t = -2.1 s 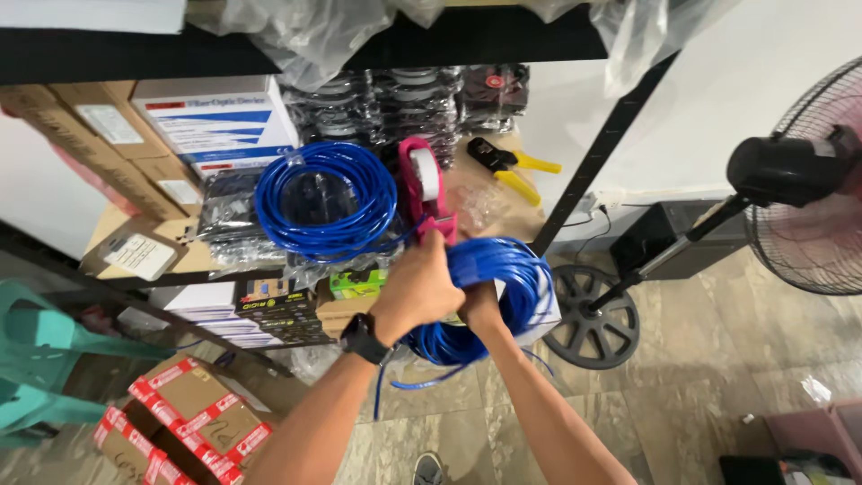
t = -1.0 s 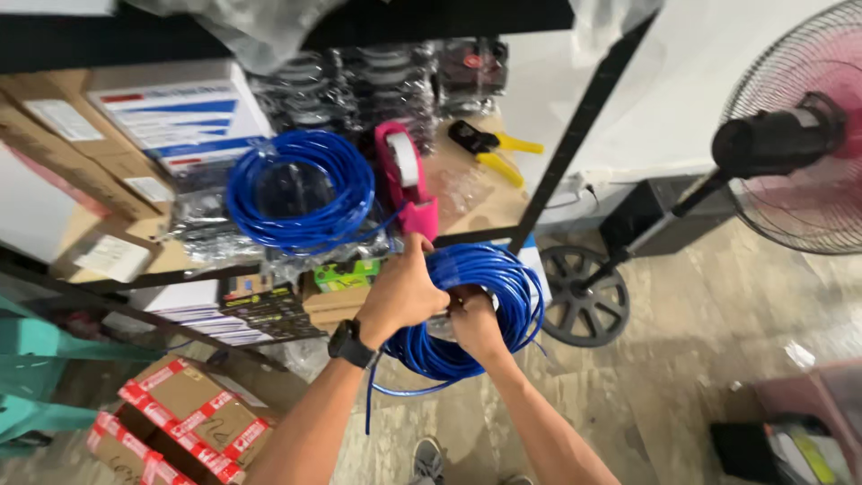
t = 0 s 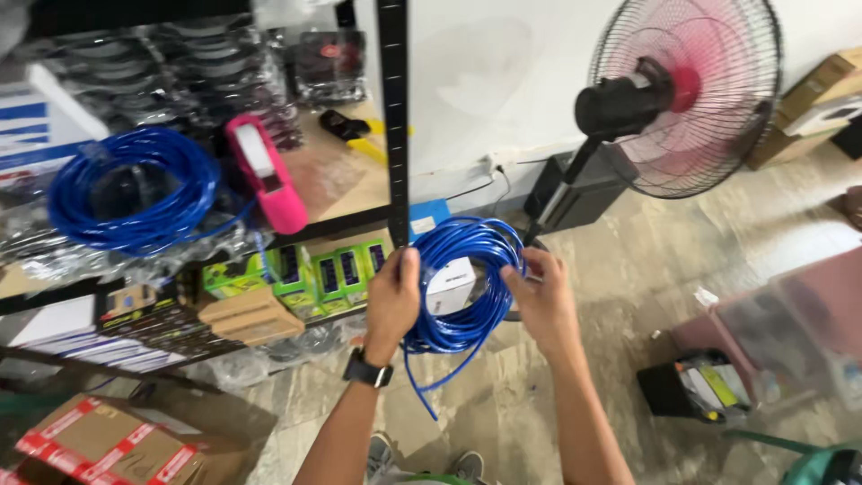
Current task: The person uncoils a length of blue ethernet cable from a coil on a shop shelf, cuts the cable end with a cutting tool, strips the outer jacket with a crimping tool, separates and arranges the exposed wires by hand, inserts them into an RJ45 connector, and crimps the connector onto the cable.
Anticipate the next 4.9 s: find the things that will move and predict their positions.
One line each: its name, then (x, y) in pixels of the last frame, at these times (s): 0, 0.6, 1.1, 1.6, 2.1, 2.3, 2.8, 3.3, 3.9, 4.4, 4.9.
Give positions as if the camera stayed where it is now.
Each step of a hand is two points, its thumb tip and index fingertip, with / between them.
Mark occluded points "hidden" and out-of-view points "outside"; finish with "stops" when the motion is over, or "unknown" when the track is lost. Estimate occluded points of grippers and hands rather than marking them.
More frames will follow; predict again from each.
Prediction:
large coil of blue ethernet cable: (461, 283) (513, 284) (417, 306) (228, 340) (82, 385) (5, 383) outside (35, 148) stops
black crimping tool with yellow handles: (356, 132) (356, 132) (356, 132) (356, 132) (356, 132) (356, 132) (356, 132) (356, 132) (348, 121) (345, 108) (325, 109)
left hand: (416, 253)/(416, 259) (437, 308)/(437, 260) (485, 378)/(412, 274) (235, 369)/(244, 313) (62, 411)/(116, 350) (46, 395)/(80, 355) (69, 272)/(48, 255) (127, 235)/(85, 164) (143, 278)/(40, 226) (117, 266)/(60, 231) (89, 283)/(63, 259)
right hand: (505, 270)/(521, 251) (559, 279)/(554, 279) (435, 293)/(431, 281) (252, 286)/(251, 266) (152, 244)/(113, 197) (145, 245)/(104, 195) (224, 179)/(208, 156) (325, 198)/(323, 185) (335, 131)/(350, 118) (333, 132)/(348, 107) (325, 154)/(328, 134)

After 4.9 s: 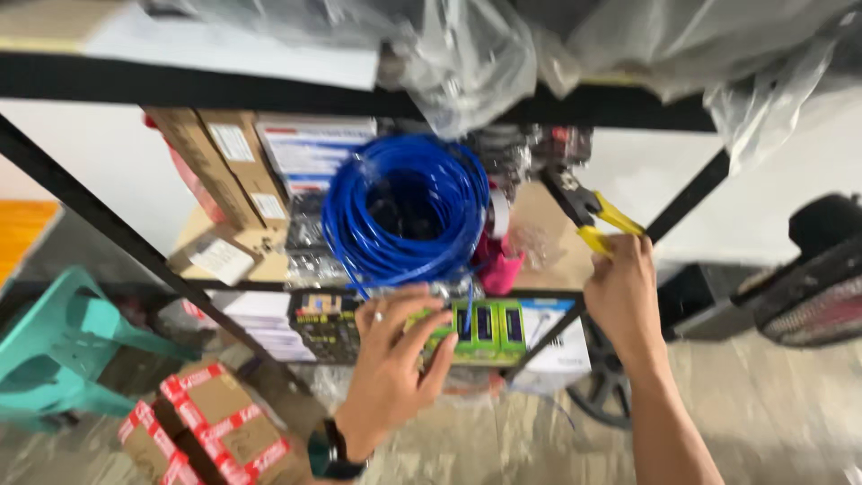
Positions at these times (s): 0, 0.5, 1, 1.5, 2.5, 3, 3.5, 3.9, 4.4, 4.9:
large coil of blue ethernet cable: (407, 213) (407, 213) (407, 213) (403, 212) (387, 202) (382, 200) (381, 201) (383, 200) (379, 199) (395, 201)
black crimping tool with yellow handles: (587, 212) (575, 334) (491, 364) (456, 360) (447, 316) (416, 310) (425, 313) (394, 319) (340, 345) (565, 274)
left hand: (450, 338)/(447, 317) (367, 366)/(378, 339) (371, 369)/(378, 348) (387, 341)/(404, 325) (391, 299)/(404, 288) (372, 294)/(385, 287) (368, 299)/(379, 291) (355, 309)/(357, 293) (333, 340)/(347, 316) (408, 299)/(403, 282)
right hand: (601, 258)/(609, 242) (528, 360)/(526, 360) (479, 391)/(461, 378) (418, 407)/(422, 357) (404, 360)/(433, 314) (396, 354)/(440, 284) (407, 350)/(450, 293) (421, 358)/(431, 285) (400, 334)/(373, 289) (514, 306)/(576, 240)

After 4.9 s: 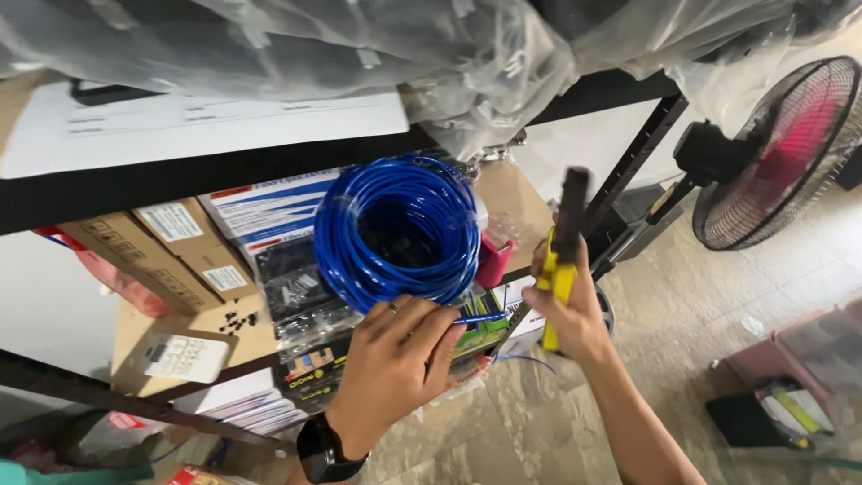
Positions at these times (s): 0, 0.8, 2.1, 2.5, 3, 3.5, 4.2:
large coil of blue ethernet cable: (397, 236) (413, 228) (397, 237) (391, 239) (391, 243) (394, 241) (392, 236)
black crimping tool with yellow handles: (563, 256) (536, 192) (520, 213) stops
left hand: (459, 328)/(452, 314) (469, 304)/(467, 292) (444, 345)/(465, 334) (450, 336)/(456, 329) (445, 358)/(447, 325) (459, 345)/(435, 338) (418, 315)/(415, 315)
right hand: (525, 297)/(555, 223) (514, 204)/(540, 185) (447, 299)/(445, 300) (464, 331)/(459, 312) (484, 291)/(464, 315) (475, 270)/(454, 306) (434, 282)/(421, 256)

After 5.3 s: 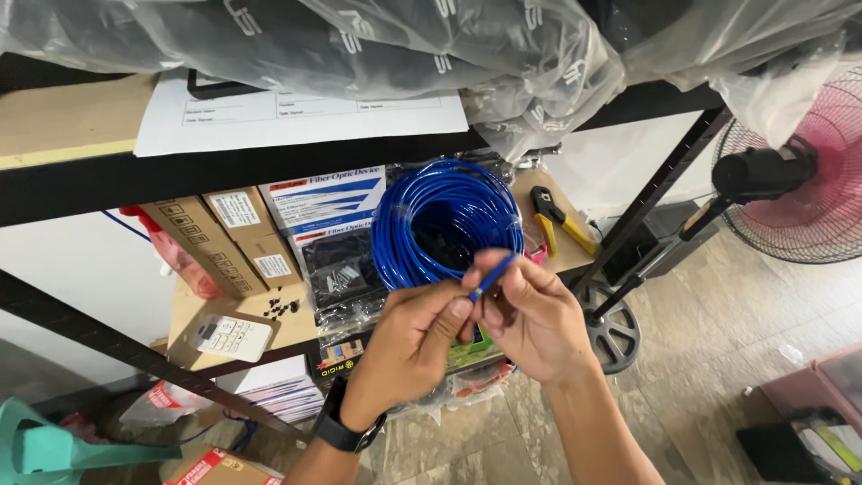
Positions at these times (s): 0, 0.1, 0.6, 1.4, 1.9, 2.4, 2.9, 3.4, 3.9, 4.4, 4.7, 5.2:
large coil of blue ethernet cable: (447, 226) (448, 227) (447, 223) (449, 232) (444, 235) (441, 237) (441, 234) (450, 233) (455, 234) (467, 229) (481, 228) (493, 230)
left hand: (470, 296)/(476, 309) (471, 302)/(481, 307) (487, 284)/(445, 317) (479, 308)/(484, 260) (482, 330)/(481, 280) (453, 332)/(445, 330) (477, 341)/(462, 291) (475, 308)/(470, 300) (488, 329)/(475, 334) (488, 300)/(475, 322) (514, 320)/(510, 315) (545, 296)/(536, 279)
right hand: (514, 271)/(484, 260) (509, 271)/(485, 268) (499, 229)/(497, 246) (527, 286)/(524, 273) (512, 321)/(513, 289) (495, 335)/(496, 325) (480, 346)/(483, 313) (490, 338)/(495, 331) (526, 294)/(512, 295) (547, 252)/(542, 251) (541, 240)/(563, 223) (528, 241)/(562, 216)

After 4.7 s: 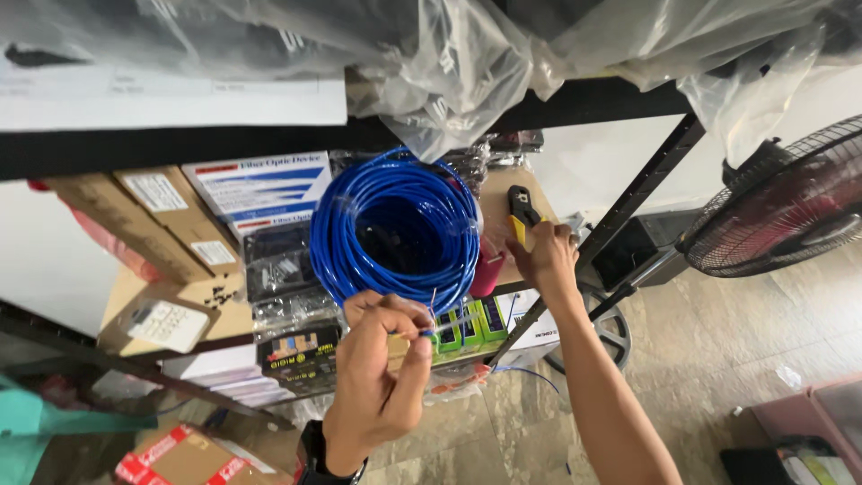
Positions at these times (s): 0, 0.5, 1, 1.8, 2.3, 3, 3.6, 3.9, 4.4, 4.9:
large coil of blue ethernet cable: (395, 234) (408, 238) (394, 237) (378, 246) (368, 247) (380, 247) (378, 247) (379, 247) (394, 245) (403, 240)
black crimping tool with yellow handles: (527, 220) (526, 217) (550, 230) (405, 378) (387, 387) (388, 387) (434, 368) (463, 359) (543, 263) (533, 237)
left hand: (423, 339)/(415, 334) (462, 315)/(451, 296) (457, 325)/(454, 312) (396, 390)/(417, 350) (395, 424)/(396, 355) (408, 405)/(400, 353) (389, 397)/(387, 358) (410, 369)/(392, 355) (474, 332)/(454, 324) (458, 350)/(437, 326)
right hand: (509, 244)/(535, 227) (499, 244)/(540, 219) (583, 255)/(540, 232) (459, 392)/(452, 315) (449, 389)/(446, 333) (442, 375)/(451, 341) (462, 381)/(484, 341) (471, 368)/(509, 316) (530, 300)/(535, 264) (508, 265)/(552, 240)

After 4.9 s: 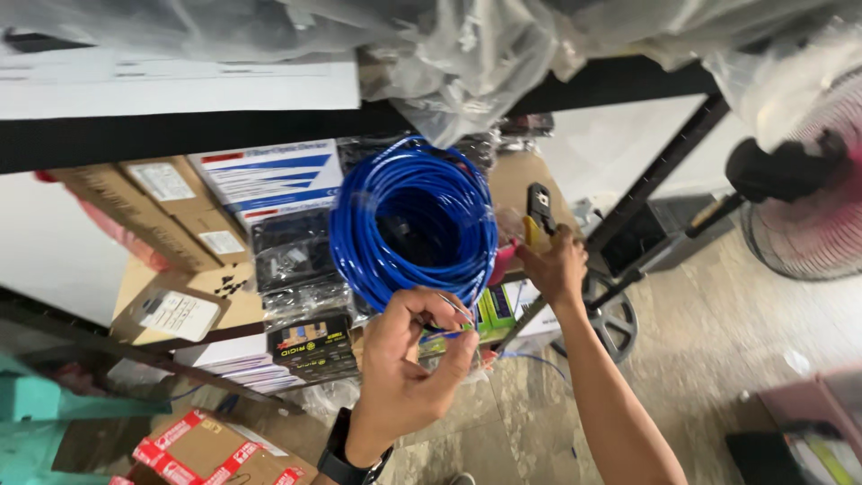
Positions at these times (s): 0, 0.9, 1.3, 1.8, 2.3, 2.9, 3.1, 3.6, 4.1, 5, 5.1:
large coil of blue ethernet cable: (414, 226) (409, 226) (407, 233) (401, 239) (409, 241) (422, 252) (426, 257) (430, 248) (425, 243) stops
left hand: (470, 337)/(449, 313) (453, 356)/(434, 310) (455, 372)/(430, 357) (434, 378)/(398, 368) (443, 387)/(410, 381) (489, 382)/(458, 387) (499, 366)/(469, 373) (500, 362)/(480, 358) (493, 351)/(479, 343) (477, 350)/(461, 333) (474, 356)/(466, 330)
right hand: (516, 251)/(560, 225) (477, 384)/(468, 382) (494, 388)/(483, 380) (505, 397)/(513, 409) (497, 405)/(485, 383) (528, 384)/(523, 383) (517, 403)/(522, 403) (525, 393)/(529, 365) (502, 363)/(511, 350) (499, 356)/(497, 348) (502, 357)/(496, 354)

